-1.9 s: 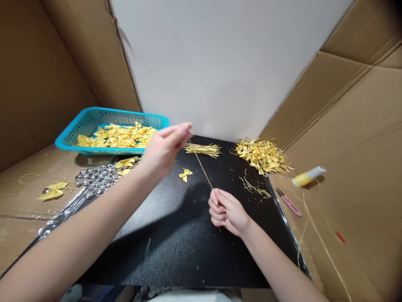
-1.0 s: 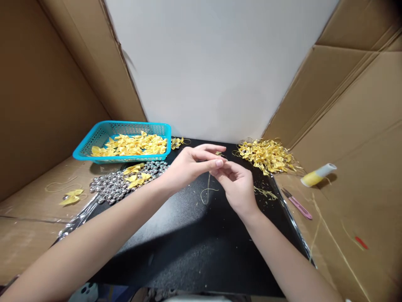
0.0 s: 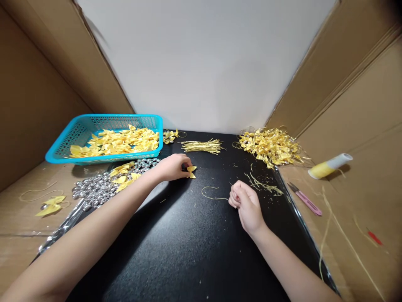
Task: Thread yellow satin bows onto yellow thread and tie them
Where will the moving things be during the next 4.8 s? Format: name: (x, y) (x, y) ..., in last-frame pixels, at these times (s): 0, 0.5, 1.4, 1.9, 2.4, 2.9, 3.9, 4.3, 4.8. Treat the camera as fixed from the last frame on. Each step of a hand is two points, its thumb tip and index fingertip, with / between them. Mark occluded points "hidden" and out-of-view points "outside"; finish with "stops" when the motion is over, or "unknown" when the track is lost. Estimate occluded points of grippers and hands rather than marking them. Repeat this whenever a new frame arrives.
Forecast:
yellow satin bow: (191, 171) (214, 188) (217, 194) (218, 194) (217, 194) (218, 195) (217, 206) (218, 206) (218, 211)
yellow thread with needle: (210, 197) (218, 196) (212, 185) (212, 185) (212, 185) (212, 185) (212, 193) stops
left hand: (190, 175)/(191, 171) (217, 191)/(210, 193) (220, 197)/(209, 198) (219, 198)/(210, 198) (218, 198)/(210, 198) (216, 201)/(211, 201) (218, 211)/(219, 215) (217, 211)/(221, 215) (215, 211)/(221, 219)
right hand: (233, 186)/(239, 200) (224, 196)/(233, 213) (218, 201)/(228, 215) (219, 202)/(230, 215) (220, 202)/(230, 214) (221, 202)/(224, 217) (225, 203)/(222, 205) (228, 200)/(227, 206) (225, 206)/(225, 210)

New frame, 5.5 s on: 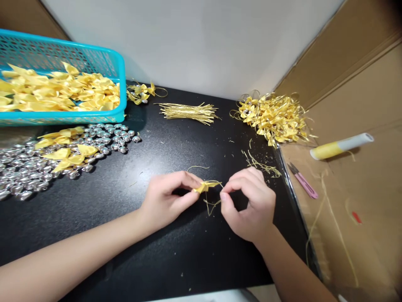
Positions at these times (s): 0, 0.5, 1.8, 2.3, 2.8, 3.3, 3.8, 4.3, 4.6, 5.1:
yellow satin bow: (205, 186) (206, 183) (207, 183) (208, 186) (205, 188) (206, 194) (208, 188) (207, 189) (204, 186) (197, 176)
yellow thread with needle: (210, 206) (199, 167) (199, 167) (197, 166) (197, 167) (199, 168) (213, 200) (212, 201) (216, 180) (301, 142)
left hand: (200, 190)/(200, 196) (204, 188)/(198, 189) (199, 188)/(201, 192) (201, 193)/(202, 198) (201, 193)/(204, 200) (203, 193)/(207, 198) (205, 187)/(204, 194) (204, 188)/(205, 196) (200, 186)/(200, 193) (193, 175)/(192, 181)
right hand: (224, 191)/(226, 200) (208, 194)/(214, 209) (211, 194)/(223, 209) (210, 196)/(220, 214) (212, 191)/(211, 202) (211, 186)/(209, 192) (215, 176)/(213, 176) (210, 177)/(209, 179) (245, 160)/(234, 166) unknown

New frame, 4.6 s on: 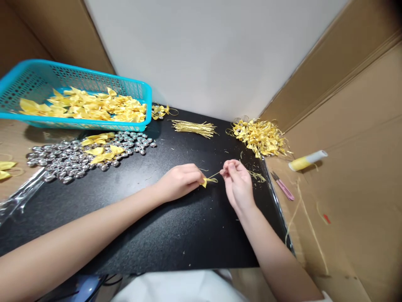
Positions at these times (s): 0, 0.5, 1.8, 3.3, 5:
yellow satin bow: (205, 181) (199, 175) (205, 172) stops
yellow thread with needle: (214, 176) (268, 149) (218, 177) (217, 161) (218, 190)
left hand: (202, 181)/(201, 188) (196, 173)/(195, 179) (152, 160)/(152, 161) (224, 148)/(218, 153) unknown
right hand: (235, 161)/(227, 166) (347, 123)/(354, 120) (226, 174)/(224, 175) (209, 179)/(206, 181) (234, 169)/(231, 171)

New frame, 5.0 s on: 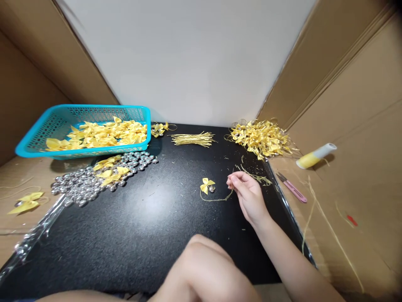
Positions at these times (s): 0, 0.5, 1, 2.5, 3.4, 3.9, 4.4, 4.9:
yellow satin bow: (207, 185) (207, 185) (207, 185) (250, 201) (218, 190) (204, 193) (203, 195) (204, 188)
yellow thread with needle: (217, 200) (214, 200) (231, 189) (290, 130) (270, 146) (253, 170) (248, 177) (228, 183)
small silver bell: (212, 189) (212, 189) hidden hidden hidden hidden hidden (199, 193)

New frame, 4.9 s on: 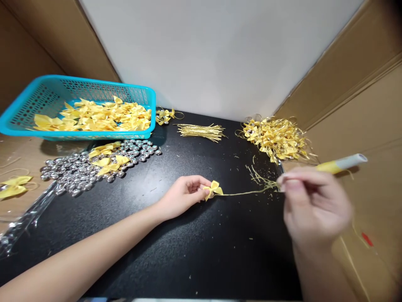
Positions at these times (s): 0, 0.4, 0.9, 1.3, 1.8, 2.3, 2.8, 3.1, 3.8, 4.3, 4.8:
yellow thread with needle: (248, 193) (214, 194) (214, 195) (214, 195) (213, 195) hidden hidden hidden (212, 197) (217, 200) (224, 205)
left hand: (213, 191)/(213, 191) (215, 194)/(208, 193) (216, 193)/(204, 194) (216, 194)/(205, 194) (213, 196)/(207, 198) (210, 196)/(209, 197) (210, 195)/(216, 189) (211, 197)/(217, 196) (206, 192)/(212, 188) (208, 199)/(217, 199) (205, 195)/(208, 197)
right hand: (284, 179)/(284, 178) (223, 194)/(224, 205) (224, 196)/(225, 207) (224, 195)/(226, 206) (223, 196)/(221, 205) (221, 195)/(218, 200) (220, 197)/(216, 201) (218, 198)/(215, 202) (220, 196)/(220, 209) (216, 199)/(220, 216) (231, 191)/(226, 199)

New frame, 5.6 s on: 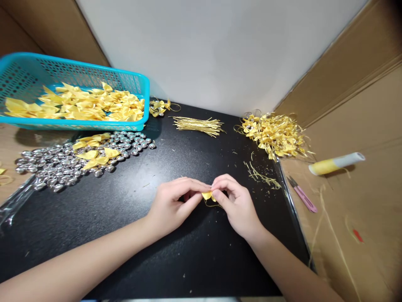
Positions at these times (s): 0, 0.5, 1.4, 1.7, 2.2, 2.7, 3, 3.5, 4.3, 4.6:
yellow satin bow: (209, 195) (210, 191) (211, 188) (211, 189) (213, 194) (213, 189) (212, 191) (212, 189) (212, 204) (211, 206)
yellow thread with needle: (212, 206) (220, 206) (229, 178) (246, 171) (254, 170) (265, 153) (263, 144) (262, 142) (240, 156) (240, 156)
small silver bell: hidden hidden (206, 192) (206, 192) (209, 193) (212, 194) (210, 195) (210, 191) (210, 209) (209, 207)
left hand: (203, 193)/(210, 195) (207, 190)/(208, 191) (209, 187)/(212, 187) (209, 188)/(211, 189) (213, 193)/(213, 196) (211, 189)/(210, 194) (212, 190)/(207, 193) (215, 189)/(211, 191) (212, 210)/(215, 206) (216, 219)/(213, 214)
right hand: (213, 190)/(212, 195) (213, 187)/(212, 189) (260, 159)/(260, 161) (301, 153)/(303, 154) (321, 147)/(324, 148) (380, 99)/(390, 96) (356, 86)/(362, 83) (348, 90)/(351, 86) (287, 103)/(287, 104) (286, 105)/(284, 107)

